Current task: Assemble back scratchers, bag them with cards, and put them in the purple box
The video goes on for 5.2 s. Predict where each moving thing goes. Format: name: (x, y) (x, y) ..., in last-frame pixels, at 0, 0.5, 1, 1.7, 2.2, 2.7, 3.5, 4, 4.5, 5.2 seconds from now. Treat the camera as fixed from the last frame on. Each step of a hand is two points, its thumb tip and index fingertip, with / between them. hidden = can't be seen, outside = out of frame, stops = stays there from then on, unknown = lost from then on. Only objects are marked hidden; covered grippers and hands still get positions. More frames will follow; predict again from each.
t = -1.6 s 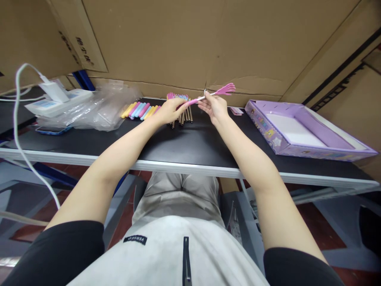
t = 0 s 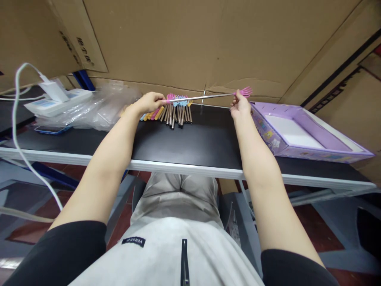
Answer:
pink telescopic back scratcher: (196, 98) (187, 102) (193, 91) (188, 95) (193, 90) (187, 98) (193, 105) (205, 114) (216, 118) (218, 117)
left hand: (170, 102)/(162, 107) (179, 102)/(174, 106) (163, 93)/(159, 98) (172, 95)/(167, 101) (156, 91)/(155, 96) (173, 97)/(171, 102) (188, 110)/(187, 116) (175, 104)/(174, 109) (174, 107)/(172, 112) (174, 107)/(171, 112)
right hand: (237, 89)/(238, 94) (203, 86)/(205, 97) (224, 77)/(221, 91) (211, 82)/(214, 97) (236, 88)/(234, 92) (208, 87)/(210, 99) (182, 104)/(190, 111) (203, 110)/(202, 113) (213, 116)/(215, 117) (216, 117)/(218, 116)

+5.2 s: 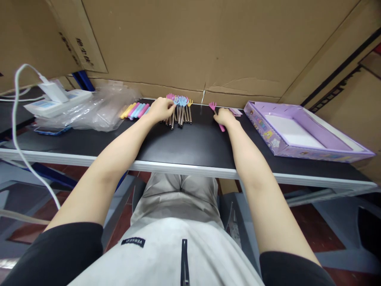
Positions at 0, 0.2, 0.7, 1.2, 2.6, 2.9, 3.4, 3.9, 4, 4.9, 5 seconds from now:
long clear plastic bag: hidden hidden hidden hidden hidden (149, 48) (155, 56) (154, 73) (152, 81) (163, 109) (163, 110)
left hand: (174, 107)/(170, 112) (174, 107)/(171, 112) (173, 107)/(170, 112) (173, 106)/(170, 112) (140, 86)/(129, 84) (142, 75)/(147, 62) (174, 83)/(170, 66) (163, 91)/(154, 68) (157, 87)/(143, 68) (179, 111)/(186, 103) (179, 111)/(184, 107)
right hand: (215, 117)/(218, 116) (217, 116)/(218, 115) (217, 116)/(218, 114) (215, 119)/(217, 117) (199, 121)/(198, 119) (198, 118)/(196, 114) (183, 102)/(181, 104) (190, 111)/(191, 106) (192, 113)/(193, 108) (192, 116)/(191, 111) (191, 116)/(190, 112)

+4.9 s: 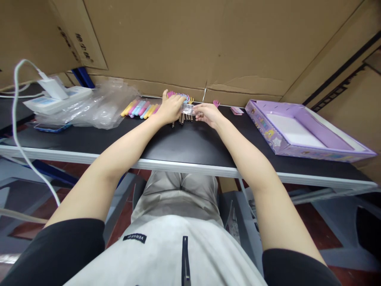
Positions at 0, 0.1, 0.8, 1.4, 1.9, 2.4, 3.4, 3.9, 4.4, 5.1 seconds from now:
pink telescopic back scratcher: (217, 106) (217, 106) (217, 106) (217, 106) (217, 106) (219, 116) hidden hidden hidden (176, 107)
left hand: (180, 109)/(187, 101) (180, 109)/(185, 105) (174, 109)/(182, 107) (172, 110)/(179, 105) (176, 114)/(179, 113) (167, 108)/(170, 106) (162, 106)/(165, 105) (162, 106)/(165, 105) (167, 109)/(171, 107) (167, 110)/(171, 108)
right hand: (194, 114)/(193, 109) (193, 114)/(192, 110) (188, 115)/(200, 112) (191, 115)/(201, 111) (189, 117)/(201, 113) (212, 113)/(218, 110) unknown

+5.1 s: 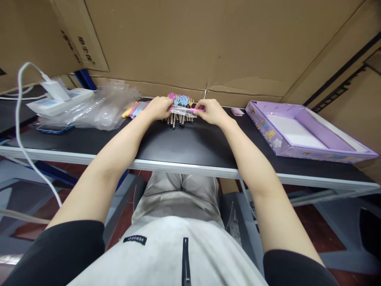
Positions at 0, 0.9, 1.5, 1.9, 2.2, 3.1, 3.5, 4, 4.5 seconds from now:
pink telescopic back scratcher: (177, 109) (170, 106) (168, 107) (167, 106) (179, 110) (194, 113) (198, 116) stops
long clear plastic bag: (163, 108) (166, 107) (167, 108) (168, 107) (180, 112) (193, 114) (200, 117) (201, 118) (204, 119)
left hand: (168, 111)/(172, 109) (169, 109)/(172, 109) (171, 111)/(175, 110) (173, 111)/(178, 112) (181, 111)/(187, 112) (190, 116)/(199, 106) (193, 122)/(198, 118) (198, 133)/(199, 125) (201, 131)/(200, 128)
right hand: (190, 112)/(193, 112) (191, 109)/(194, 110) (189, 110)/(192, 112) (189, 117)/(195, 119) (181, 122)/(195, 123) (186, 115)/(194, 112) (199, 118)/(200, 117) (203, 120)/(200, 120) (219, 113)/(219, 115)

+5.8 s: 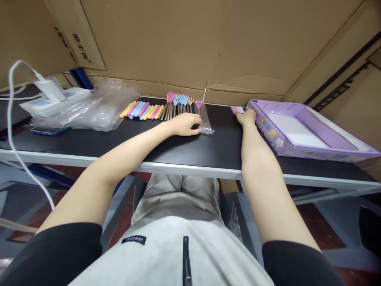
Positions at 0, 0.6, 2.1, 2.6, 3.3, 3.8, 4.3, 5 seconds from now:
pink telescopic back scratcher: (199, 116) (199, 116) (201, 120) (191, 110) (176, 114) (168, 115) (167, 118) (165, 117)
long clear plastic bag: (204, 118) (203, 117) (201, 122) (191, 112) (179, 113) (170, 115) (169, 118) (168, 118)
small purple card: (238, 110) (238, 108) (222, 101) (225, 96) (216, 99) (212, 100) (210, 102) (207, 104)
left hand: (200, 130)/(199, 130) (199, 130)/(199, 129) (202, 123)/(205, 115) (189, 116)/(190, 113) (172, 118)/(174, 114) (208, 114)/(202, 99) (206, 113)/(203, 102) (204, 114)/(200, 103)
right hand: (237, 113)/(241, 112) (241, 112)/(240, 110) (222, 102)/(224, 104) (219, 93)/(223, 97) (212, 101)/(222, 99) (208, 103)/(219, 99) (206, 105)/(216, 100) (208, 105)/(211, 101)

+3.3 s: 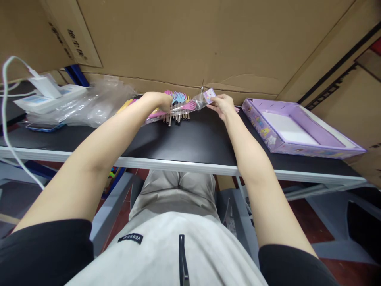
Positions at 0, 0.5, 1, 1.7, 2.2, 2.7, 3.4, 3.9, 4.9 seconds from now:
pink telescopic back scratcher: (171, 111) (164, 112) (162, 115) stops
long clear plastic bag: (174, 110) (165, 112) (165, 115) stops
small purple card: (210, 96) (206, 97) (204, 99) (201, 101) (198, 102) stops
left hand: (168, 115)/(170, 112) (202, 111)/(197, 96) (201, 111)/(198, 100) (199, 112)/(195, 101) (199, 110)/(196, 101) (198, 109)/(194, 101) (199, 109)/(197, 97) (199, 110)/(195, 99) (201, 110)/(197, 93)
right hand: (207, 98)/(216, 96) (202, 100)/(214, 97) (201, 103)/(211, 98) (203, 102)/(206, 98) (200, 103)/(205, 101) (197, 102)/(202, 103) (198, 102)/(200, 99) (200, 102)/(199, 99) (196, 94)/(198, 94)

